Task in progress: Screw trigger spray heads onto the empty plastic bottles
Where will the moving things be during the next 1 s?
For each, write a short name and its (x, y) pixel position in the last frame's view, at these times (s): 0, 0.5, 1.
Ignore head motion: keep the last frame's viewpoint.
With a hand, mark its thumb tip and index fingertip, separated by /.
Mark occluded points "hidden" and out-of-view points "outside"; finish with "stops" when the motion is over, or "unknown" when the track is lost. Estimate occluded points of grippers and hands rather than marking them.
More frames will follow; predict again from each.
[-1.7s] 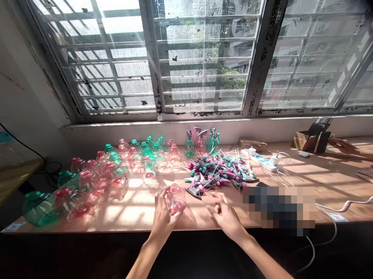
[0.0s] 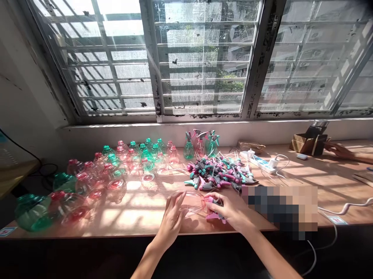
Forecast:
pink and grey trigger spray head: (228, 207) (219, 213) (218, 211)
left hand: (185, 209)/(186, 192) (188, 212)/(181, 188) (186, 213)/(178, 190)

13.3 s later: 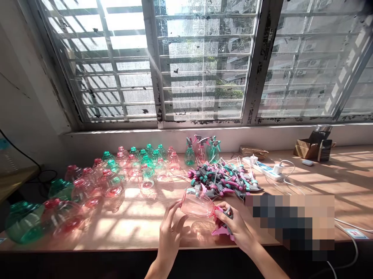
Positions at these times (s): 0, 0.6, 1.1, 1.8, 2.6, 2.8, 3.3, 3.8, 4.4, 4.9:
right hand: (216, 210)/(217, 214) (214, 211)/(215, 212) (213, 212)/(215, 213) (215, 211)/(215, 213) (212, 213)/(215, 214) (214, 211)/(215, 213) (212, 214)/(216, 213) stops

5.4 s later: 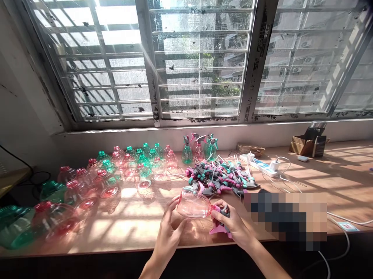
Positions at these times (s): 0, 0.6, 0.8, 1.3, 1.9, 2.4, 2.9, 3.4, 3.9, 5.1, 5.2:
right hand: (212, 212)/(213, 212) (210, 212)/(212, 213) (208, 214)/(211, 213) (209, 212)/(211, 213) (210, 213)/(212, 213) (209, 213)/(212, 213) (209, 215)/(212, 213) (210, 213)/(212, 214) (208, 216)/(211, 214) stops

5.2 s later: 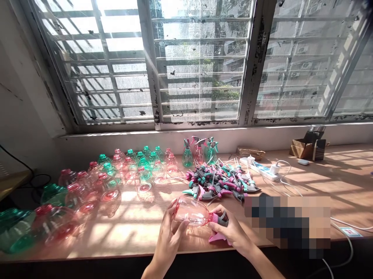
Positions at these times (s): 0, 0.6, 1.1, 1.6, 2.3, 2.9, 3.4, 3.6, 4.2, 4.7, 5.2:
left hand: (185, 219)/(181, 205) (183, 218)/(181, 206) (185, 220)/(180, 206) (185, 222)/(180, 207) (182, 220)/(181, 203) (182, 220)/(181, 203) (185, 220)/(180, 201) (190, 224)/(179, 202) (189, 221)/(180, 203) stops
right hand: (209, 222)/(213, 219) (208, 221)/(213, 220) (209, 221)/(213, 220) (210, 220)/(214, 219) (212, 215)/(214, 215) (212, 215)/(214, 216) (211, 216)/(213, 217) (209, 220)/(212, 218) stops

